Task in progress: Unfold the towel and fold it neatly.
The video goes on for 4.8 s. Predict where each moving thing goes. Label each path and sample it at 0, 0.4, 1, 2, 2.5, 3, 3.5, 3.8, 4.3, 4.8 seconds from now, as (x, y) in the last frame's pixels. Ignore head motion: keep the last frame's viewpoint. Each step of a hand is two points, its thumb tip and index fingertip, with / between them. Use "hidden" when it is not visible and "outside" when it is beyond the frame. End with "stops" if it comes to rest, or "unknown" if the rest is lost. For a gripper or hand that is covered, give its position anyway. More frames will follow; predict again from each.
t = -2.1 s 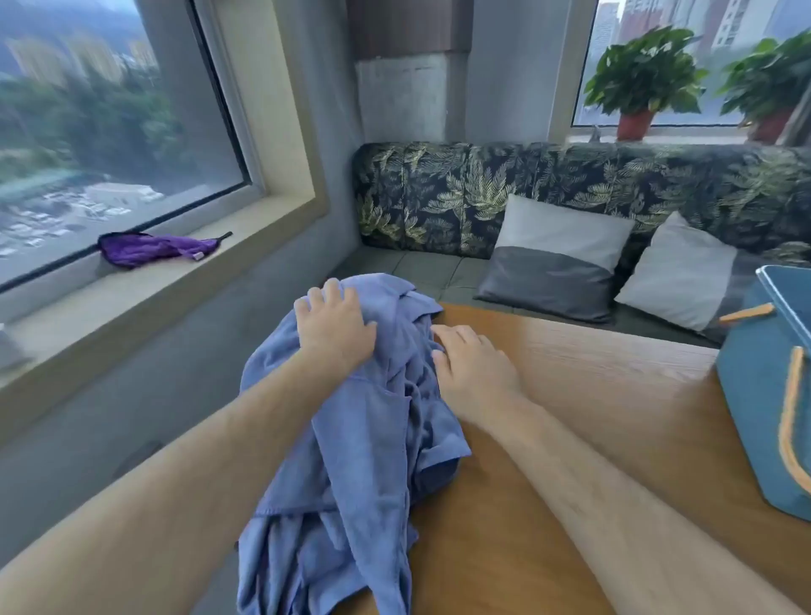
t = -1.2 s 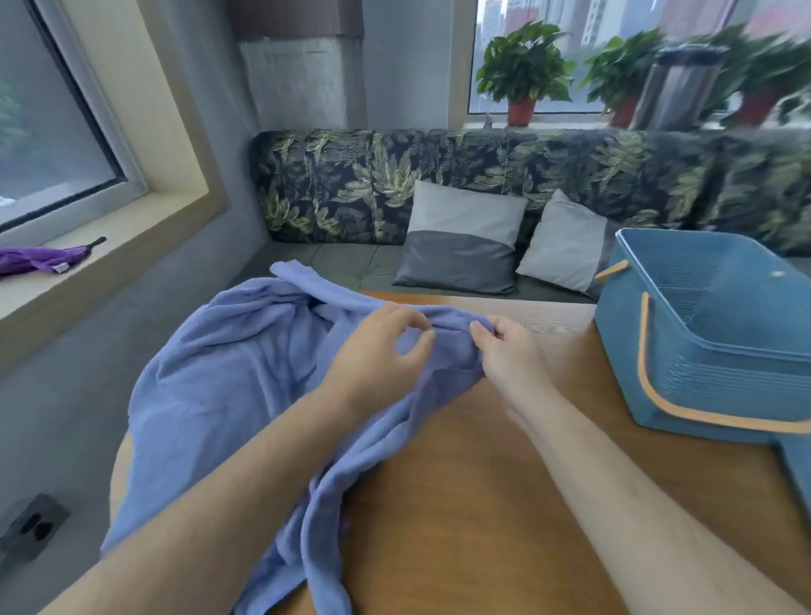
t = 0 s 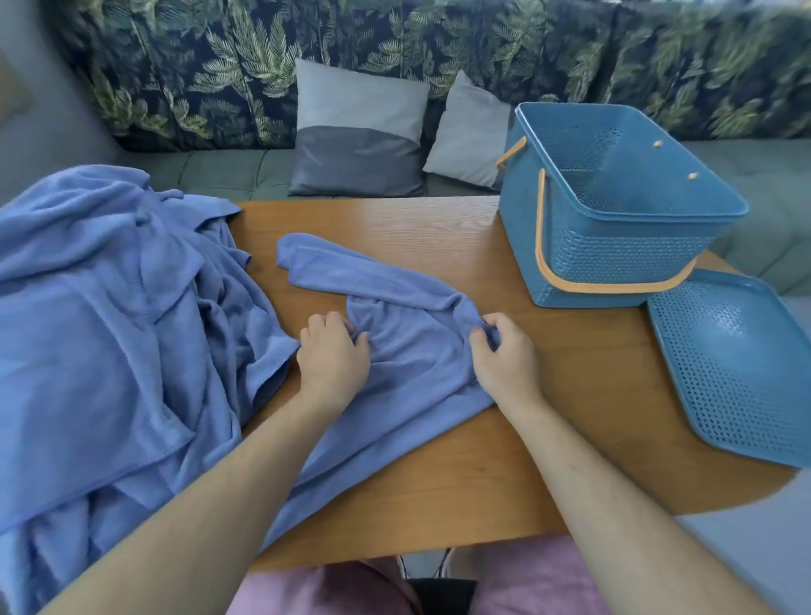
blue yoga fitness towel: (399, 361) (390, 365) (410, 231) (428, 120) (408, 310) (409, 318) (410, 346) (411, 352) (416, 426) (421, 432)
left hand: (362, 334)/(346, 337) (336, 287)/(324, 295) (220, 80)/(215, 58) (245, 23)/outside (320, 356)/(315, 352) (349, 368)/(357, 351) (405, 390)/(392, 353) (408, 353)/(398, 318) (396, 359)/(393, 353) (383, 317)/(384, 316)
right hand: (477, 331)/(476, 335) (509, 301)/(501, 305) (599, 110)/(581, 82) (567, 60)/(558, 26) (500, 363)/(505, 364) (490, 371)/(483, 354) (437, 391)/(449, 346) (419, 355)/(430, 316) (437, 368)/(441, 348) (458, 317)/(455, 314)

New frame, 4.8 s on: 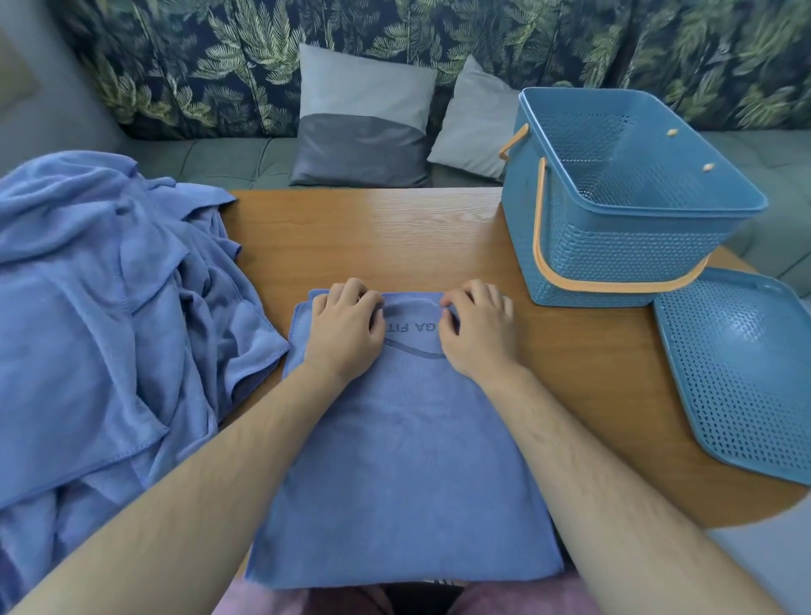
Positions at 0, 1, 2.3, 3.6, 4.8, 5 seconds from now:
blue yoga fitness towel: (408, 431) (407, 429) (384, 258) (415, 408) (416, 406) (410, 400)
left hand: (372, 312)/(374, 311) (338, 303)/(318, 313) (240, 108)/(235, 115) (304, 447)/(287, 451) (351, 362)/(339, 343) (410, 400)/(408, 354)
right hand: (450, 313)/(448, 310) (479, 299)/(485, 301) (521, 102)/(521, 90) (554, 445)/(548, 448) (498, 359)/(508, 328) (414, 389)/(415, 353)

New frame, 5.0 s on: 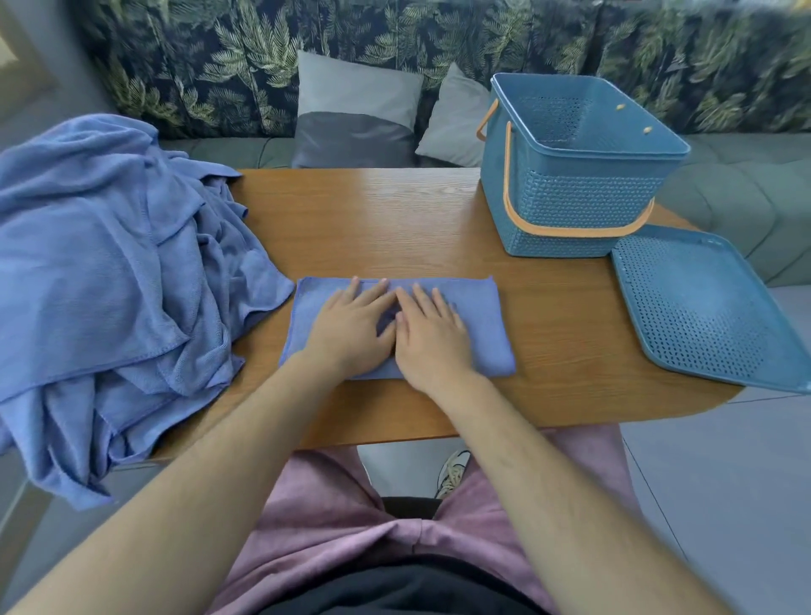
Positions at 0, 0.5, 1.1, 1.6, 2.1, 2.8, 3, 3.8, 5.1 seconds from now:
blue yoga fitness towel: (399, 326) (397, 326) (403, 342) (384, 333) (388, 336) (392, 326) (400, 325) (406, 326) (406, 332)
left hand: (398, 320)/(397, 291) (384, 326)/(390, 289) (391, 376)/(396, 337) (392, 399)/(398, 358) (394, 443)/(401, 393) (364, 411)/(371, 376) (364, 389)/(362, 367) (365, 350)/(361, 342) (395, 357)/(398, 324)
right hand: (402, 312)/(403, 289) (401, 334)/(406, 323) (427, 376)/(421, 353) (433, 441)/(425, 381) (457, 422)/(434, 397) (461, 356)/(449, 354) (470, 343)/(457, 347) (470, 348)/(472, 345) (420, 357)/(424, 322)

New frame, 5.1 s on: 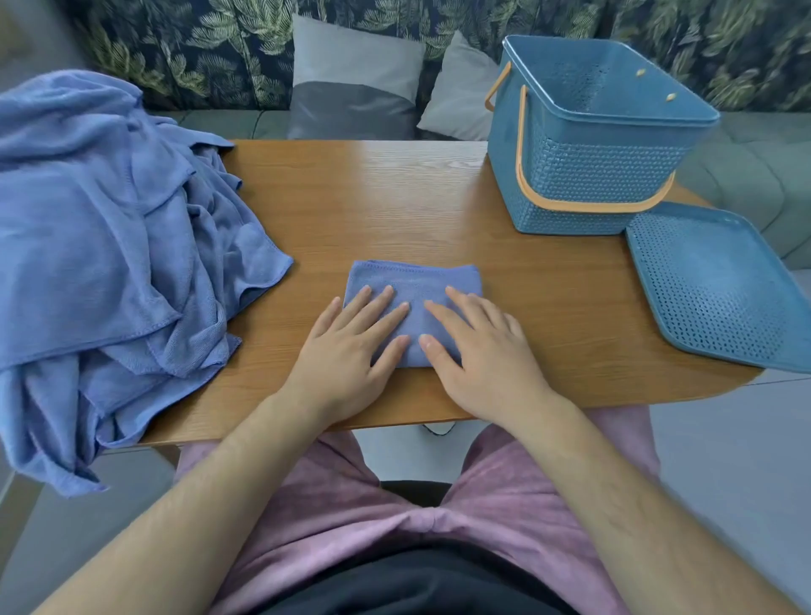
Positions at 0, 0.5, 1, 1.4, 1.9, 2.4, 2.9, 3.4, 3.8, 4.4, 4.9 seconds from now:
blue yoga fitness towel: (413, 311) (374, 233) (317, 160) stops
blue yoga fitness towel: hidden hidden hidden hidden (109, 223) (244, 189) (404, 295) (420, 291) (409, 296) (420, 296) (426, 294)
left hand: (401, 337)/(404, 302) (369, 266)/(366, 266) (312, 195)/(312, 179) (232, 147)/(226, 129) (52, 110)/(60, 114) (247, 69)/(252, 98) (399, 295)/(386, 293) (367, 241)/(364, 250) (374, 255)/(360, 271) (405, 272)/(414, 283) (433, 253)/(407, 270)
right hand: (428, 337)/(431, 300) (384, 253)/(388, 228) (341, 198)/(341, 176) (245, 152)/(243, 144) (103, 105)/(110, 121) (302, 51)/(289, 40) (477, 265)/(493, 279) (502, 238)/(509, 237) (486, 222)/(485, 223) (504, 234)/(500, 219) (520, 228)/(513, 212)

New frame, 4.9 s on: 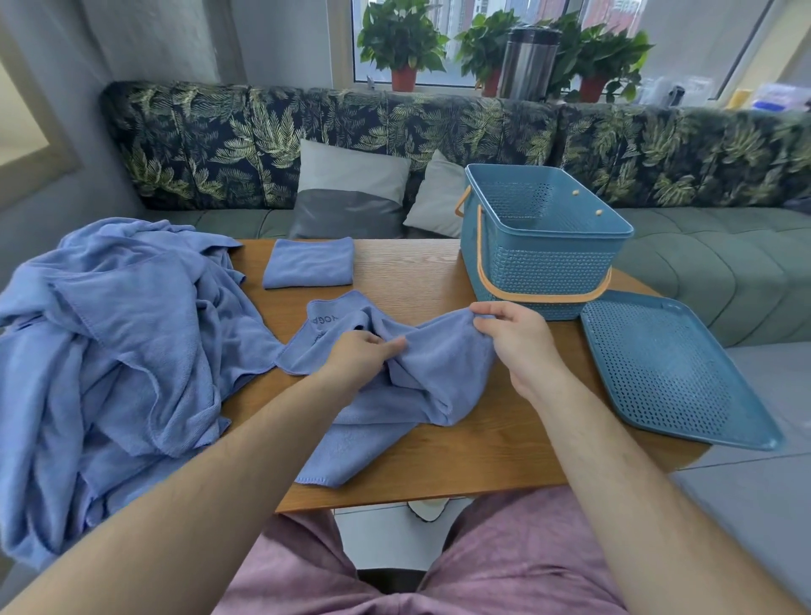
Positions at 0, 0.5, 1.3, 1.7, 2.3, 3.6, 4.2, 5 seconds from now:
blue yoga fitness towel: (399, 377) (353, 326) (344, 266) (353, 292) (385, 298) (377, 360) (384, 414) (386, 455)
left hand: (406, 340)/(382, 355) (244, 178)/(235, 210) (197, 87)/(209, 77) (252, 151)/(248, 148) (286, 295)/(282, 299) (339, 370)/(335, 372) (374, 414)/(368, 374) (361, 361)/(358, 359)
right hand: (477, 319)/(470, 306) (480, 231)/(481, 224) (512, 122)/(513, 82) (480, 156)/(463, 155) (495, 305)/(481, 301) (427, 380)/(429, 363) (400, 423)/(409, 383) (408, 362)/(403, 354)

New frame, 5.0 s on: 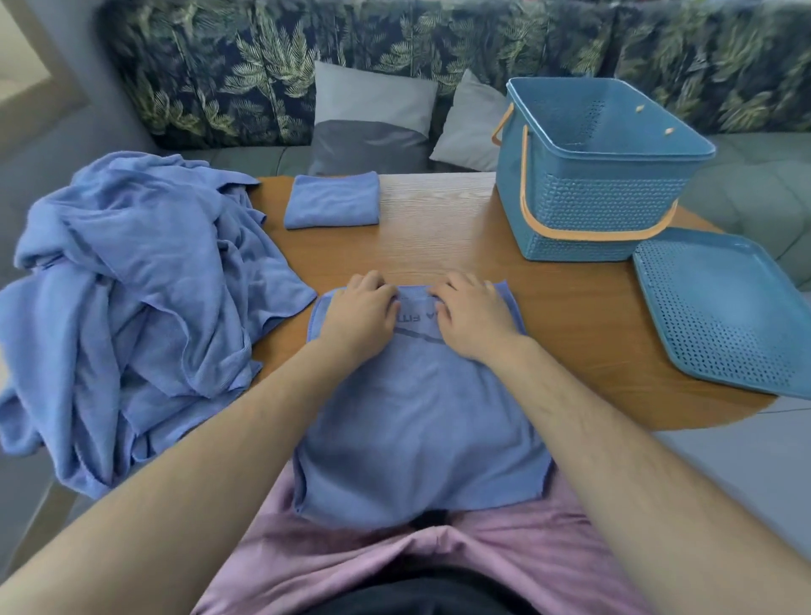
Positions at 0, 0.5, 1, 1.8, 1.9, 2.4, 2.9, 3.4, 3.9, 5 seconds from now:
blue yoga fitness towel: (418, 399) (421, 397) (420, 396) (425, 397) (426, 396) (428, 398) (430, 396) (426, 389) (409, 200) (426, 344)
left hand: (391, 304)/(387, 302) (353, 304)/(346, 305) (344, 295)/(344, 296) (334, 285)/(332, 286) (336, 283)/(334, 284) (339, 298)/(332, 296) (340, 295)/(337, 296) (329, 281)/(328, 268) (279, 84)/(282, 86) (319, 335)/(311, 344)
right hand: (441, 306)/(436, 297) (487, 309)/(487, 301) (493, 298)/(497, 289) (503, 284)/(499, 286) (505, 284)/(502, 283) (505, 286)/(505, 280) (505, 284)/(507, 278) (508, 279)/(514, 265) (536, 76)/(529, 65) (556, 340)/(549, 335)

